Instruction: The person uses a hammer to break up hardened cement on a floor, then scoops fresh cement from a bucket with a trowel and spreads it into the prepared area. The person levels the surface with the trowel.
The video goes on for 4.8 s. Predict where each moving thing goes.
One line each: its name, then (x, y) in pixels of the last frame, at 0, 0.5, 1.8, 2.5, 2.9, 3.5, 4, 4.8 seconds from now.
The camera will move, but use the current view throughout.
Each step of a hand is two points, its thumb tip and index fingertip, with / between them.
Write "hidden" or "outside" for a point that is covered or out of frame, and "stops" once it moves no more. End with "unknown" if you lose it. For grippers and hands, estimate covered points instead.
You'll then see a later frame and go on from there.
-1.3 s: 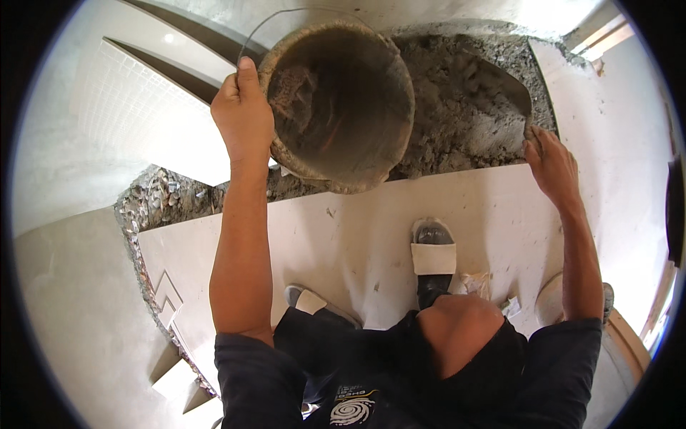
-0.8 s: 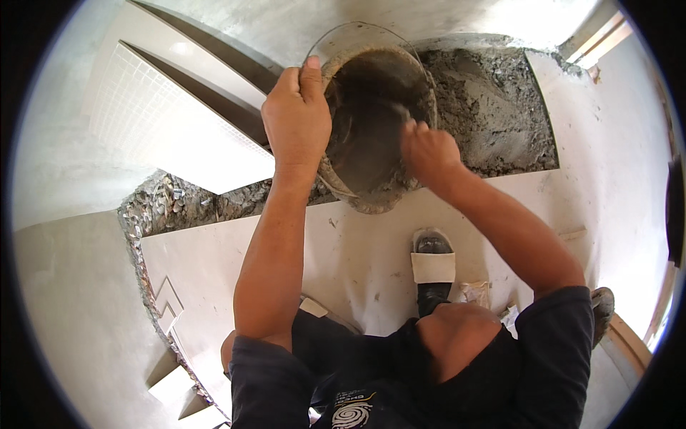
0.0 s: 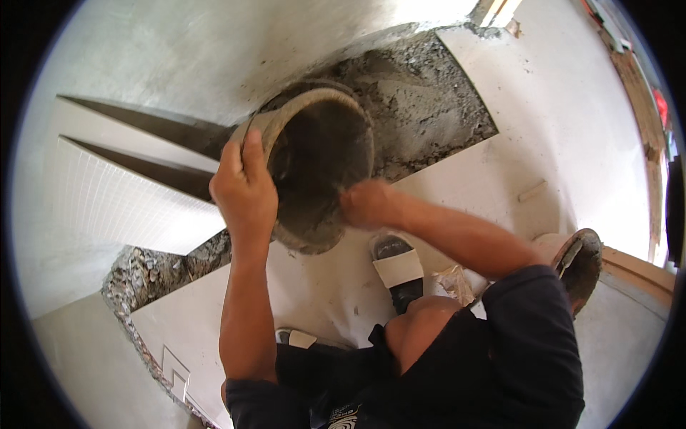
cement-coated bucket with wire handle: (311, 166) (258, 195) (175, 344) (215, 369) (215, 369) hidden hidden hidden
wooden-handled trowel: (330, 193) (402, 119) (491, 90) (415, 142) (418, 75) (441, 61) (419, 67) (436, 60)
left hand: (249, 133)/(252, 155) (187, 165)/(203, 189) (170, 392)/(171, 384) (179, 350)/(182, 352) (177, 335)/(176, 338) (250, 235)/(251, 235) (238, 234)/(244, 236) (244, 234)/(250, 238)
right hand: (348, 208)/(353, 203) (445, 172)/(439, 159) (495, 133)/(508, 126) (445, 183)/(457, 168) (442, 98)/(451, 95) (456, 74)/(464, 91) (436, 89)/(450, 94) (453, 72)/(456, 93)

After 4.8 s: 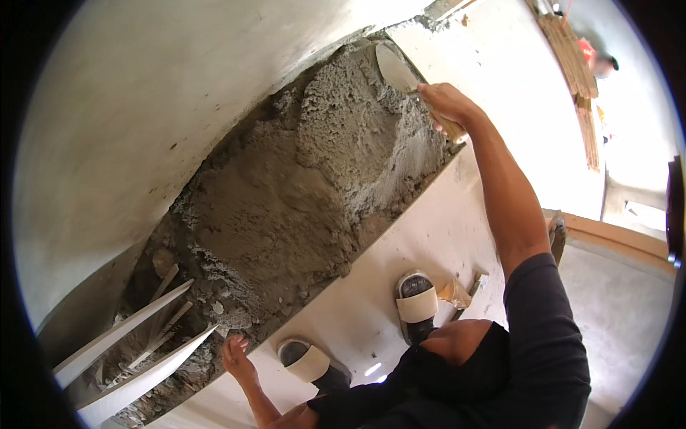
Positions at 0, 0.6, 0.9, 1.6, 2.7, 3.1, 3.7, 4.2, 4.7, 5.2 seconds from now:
wooden-handled trowel: (398, 71) (400, 63) (387, 62) (303, 176) (410, 151) (408, 125) (417, 82) (440, 151) (436, 121) (406, 72)
left hand: (232, 341)/(237, 337) (234, 337)/(238, 333) (236, 337)/(239, 332) (271, 301)/(276, 296) (262, 305)/(267, 300) (248, 310)/(255, 306) unknown
right hand: (423, 87)/(425, 110) (424, 81)/(427, 101) (409, 82)/(412, 102) (340, 224)/(350, 224) (431, 191)/(440, 183) (437, 164)/(446, 159) (436, 101)/(445, 118) (460, 179)/(461, 188) (456, 150)/(463, 166) (429, 91)/(437, 103)

